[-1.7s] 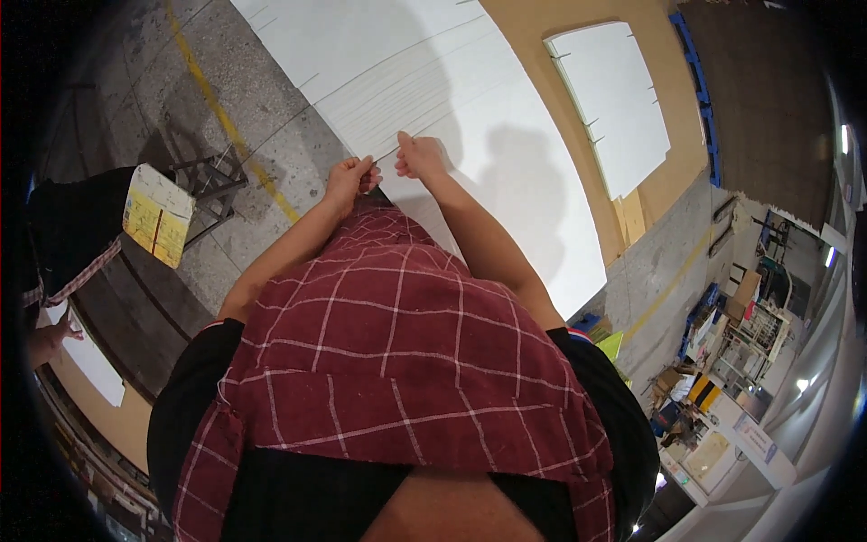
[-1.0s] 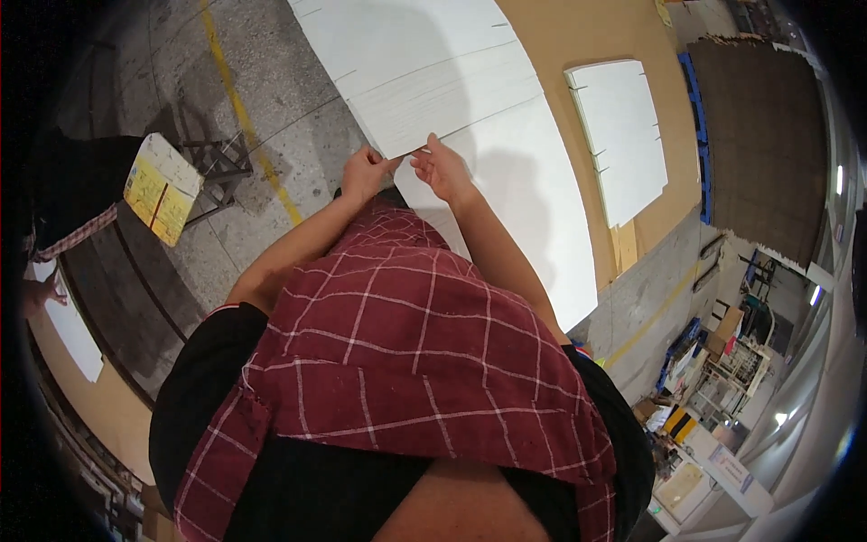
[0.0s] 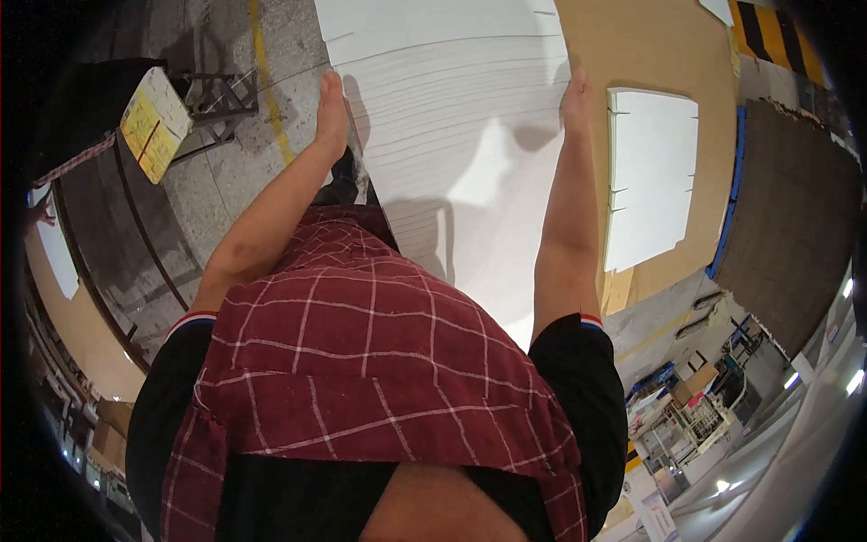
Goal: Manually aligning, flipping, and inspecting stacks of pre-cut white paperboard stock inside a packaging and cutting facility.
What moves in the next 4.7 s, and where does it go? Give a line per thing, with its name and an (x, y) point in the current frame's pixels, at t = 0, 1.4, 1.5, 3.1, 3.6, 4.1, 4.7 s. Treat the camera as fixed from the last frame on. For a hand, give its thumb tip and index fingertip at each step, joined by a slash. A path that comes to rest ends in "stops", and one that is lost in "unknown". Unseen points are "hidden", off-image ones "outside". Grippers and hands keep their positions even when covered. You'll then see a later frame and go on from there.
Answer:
fanned stack of white paperboard sheets: (458, 122) (462, 120) (461, 120) (461, 111) (431, 38) (424, 34) (455, 50)
left hand: (340, 79)/(341, 82) (371, 132)/(371, 149) (370, 131)/(371, 149) (395, 131)/(374, 116) (394, 129)/(360, 122) (423, 121)/(434, 147) (387, 120)/(387, 137)
right hand: (581, 72)/(574, 74) (569, 95)/(564, 103) (569, 96)/(564, 103) (468, 96)/(527, 75) (508, 103)/(544, 90) (577, 108)/(571, 102) (573, 89)/(571, 97)

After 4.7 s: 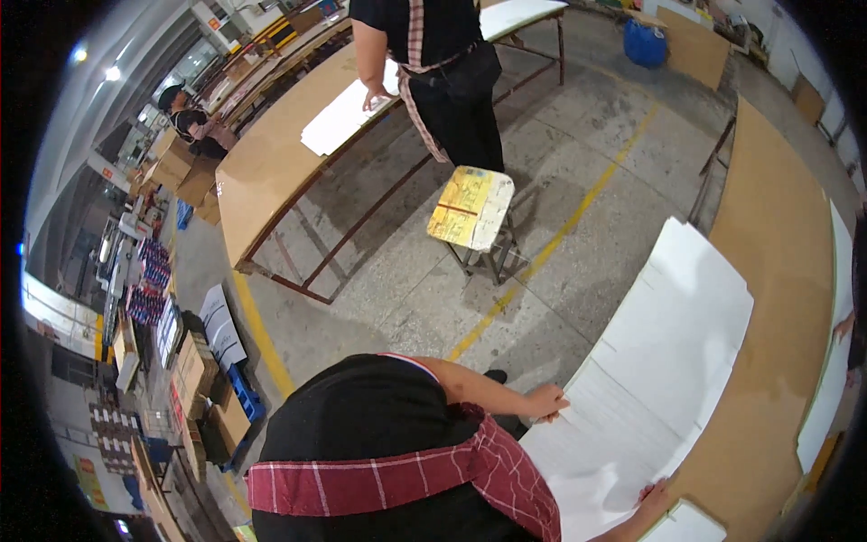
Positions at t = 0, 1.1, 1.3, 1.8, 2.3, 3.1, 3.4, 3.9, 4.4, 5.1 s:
fanned stack of white paperboard sheets: (637, 400) (602, 441) (604, 440) (605, 440) (605, 439) (606, 442) (623, 417) (632, 399) (649, 358) (625, 409)
left hand: (568, 401)/(556, 409) (562, 392)/(553, 400) (564, 390)/(556, 400) (560, 395)/(555, 384) (573, 388)/(562, 396) (581, 380)/(571, 366) (584, 370)/(572, 362) (607, 295)/(598, 306) (649, 247)/(643, 268) (619, 315)/(619, 340)
right hand: (665, 475)/(659, 479) (663, 476)/(653, 479) (664, 475)/(655, 478) (667, 470)/(667, 473) (674, 465)/(665, 469) (681, 463)/(675, 465) (686, 461)/(682, 462) (706, 434)/(692, 432) (736, 363)/(727, 371) (704, 429)/(698, 434)

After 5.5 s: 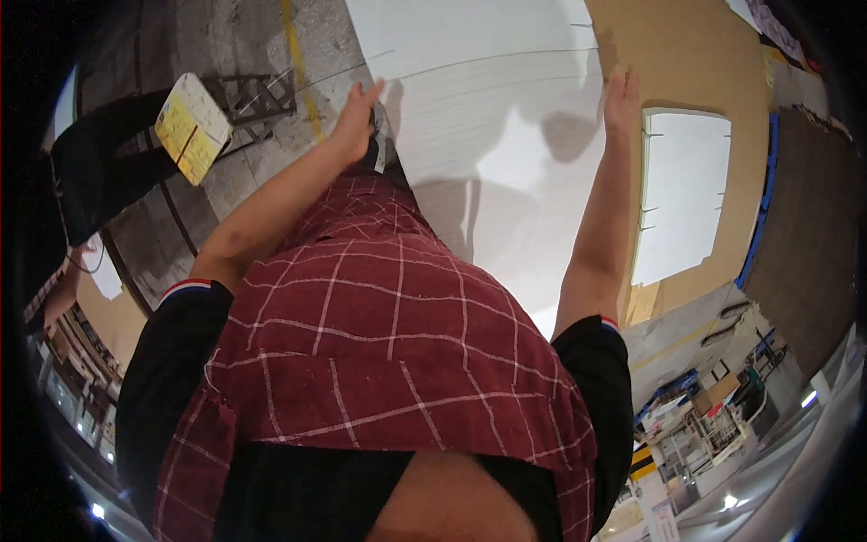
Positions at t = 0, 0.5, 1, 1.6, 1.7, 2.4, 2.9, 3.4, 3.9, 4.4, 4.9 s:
left hand: (385, 83)/(370, 88) (422, 139)/(398, 128) (400, 137)/(392, 131) (411, 128)/(407, 148) (411, 127)/(407, 147) (431, 130)/(406, 118) (432, 130)/(423, 114) (432, 132)/(418, 115) (432, 133)/(418, 112) (429, 118)/(408, 104) (427, 114)/(416, 101)
right hand: (612, 70)/(623, 68) (525, 104)/(571, 92) (576, 122)/(574, 118) (571, 115)/(568, 115) (571, 115)/(567, 115) (513, 99)/(563, 83) (497, 103)/(555, 82) (502, 106)/(555, 85) (504, 105)/(557, 86) (495, 95)/(553, 77) (495, 90)/(552, 74)

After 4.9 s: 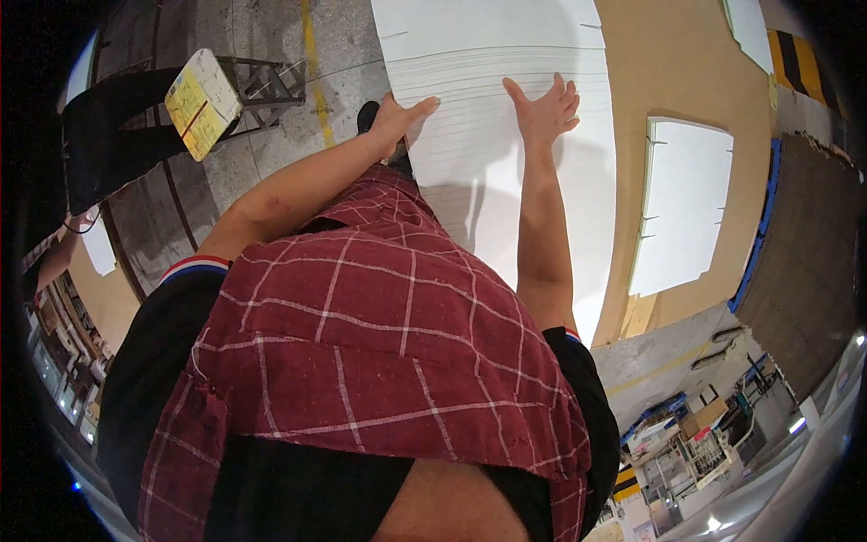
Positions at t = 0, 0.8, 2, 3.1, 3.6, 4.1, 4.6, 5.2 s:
fanned stack of white paperboard sheets: (501, 119) (504, 117) (501, 106) (500, 110) (501, 109) (502, 106) (500, 103) (499, 98)
left hand: (434, 105)/(425, 93) (435, 99)/(422, 84) (405, 74)/(401, 85) (430, 82)/(408, 70) (426, 66)/(399, 59) (430, 71)/(401, 57) (431, 68)/(398, 54) (410, 44)/(377, 41)
right hand: (502, 87)/(559, 77) (497, 79)/(556, 70) (585, 66)/(595, 61) (507, 57)/(565, 47) (510, 45)/(563, 34) (499, 48)/(553, 33) (496, 47)/(552, 32) (607, 45)/(608, 49)

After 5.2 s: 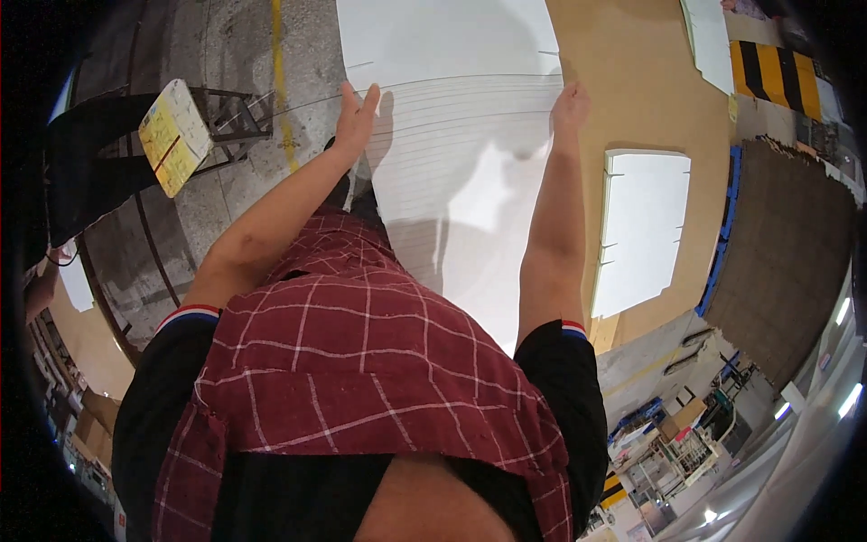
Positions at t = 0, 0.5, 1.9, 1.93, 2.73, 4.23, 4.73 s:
left hand: (380, 91)/(348, 85) (374, 89)/(345, 88) (394, 99)/(360, 84) (394, 99)/(360, 84) (396, 90)/(360, 70) (367, 89)/(363, 102) (358, 67)/(372, 87)
right hand: (569, 84)/(570, 87) (567, 81)/(565, 87) (492, 76)/(546, 68) (491, 76)/(546, 68) (488, 68)/(543, 64) (560, 72)/(553, 79) (574, 78)/(569, 84)

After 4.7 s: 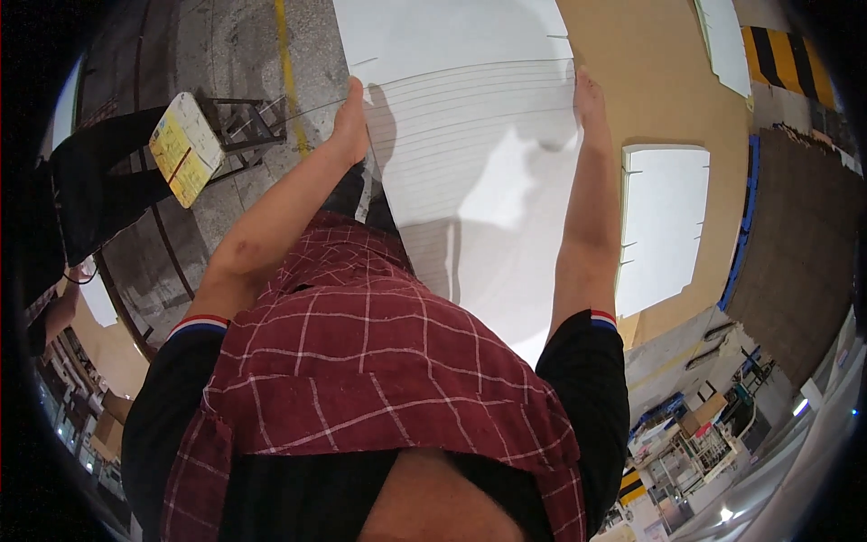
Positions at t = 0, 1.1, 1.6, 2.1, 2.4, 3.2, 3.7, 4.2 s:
fanned stack of white paperboard sheets: (471, 135) (466, 133) (469, 132) (471, 135) (470, 136) (463, 156) (482, 151) (489, 136)
left hand: (356, 75)/(374, 92) (367, 90)/(343, 73) (366, 88)/(343, 73) (358, 80)/(341, 82) (352, 73)/(372, 77) (304, 99)/(317, 112) (393, 123)/(394, 136) (400, 128)/(408, 141)
right hand: (581, 67)/(577, 74) (562, 46)/(563, 45) (561, 45)/(561, 43) (578, 52)/(573, 55) (579, 63)/(575, 67) (612, 239)/(613, 234) (435, 188)/(433, 177) (417, 163)/(409, 163)

